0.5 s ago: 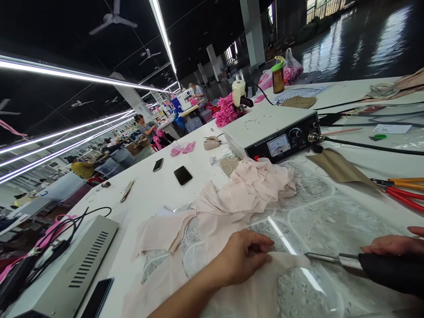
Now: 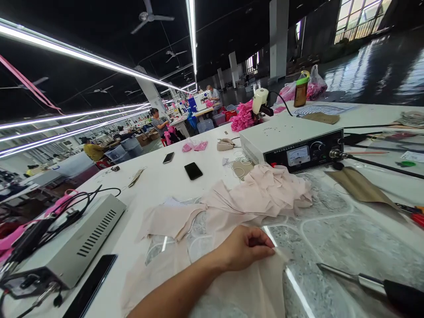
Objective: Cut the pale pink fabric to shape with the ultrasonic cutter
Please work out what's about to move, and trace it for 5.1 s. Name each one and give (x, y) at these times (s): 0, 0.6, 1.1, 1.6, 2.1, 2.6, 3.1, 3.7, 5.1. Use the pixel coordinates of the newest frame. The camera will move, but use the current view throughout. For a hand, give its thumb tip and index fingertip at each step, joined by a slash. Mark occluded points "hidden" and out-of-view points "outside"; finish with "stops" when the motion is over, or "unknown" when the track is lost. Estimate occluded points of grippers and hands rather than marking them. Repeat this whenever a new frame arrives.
pale pink fabric piece: (248, 288) (251, 295) (247, 292) (249, 291) (251, 295) (250, 292) (248, 298) (253, 301) (258, 298)
left hand: (279, 255)/(274, 255) (267, 262)/(261, 258) (252, 249)/(253, 256) (259, 250)/(252, 252) (260, 254)/(256, 254) (257, 257)/(252, 257) (257, 259)/(258, 261) (261, 263)/(263, 265) (261, 266)/(260, 264)

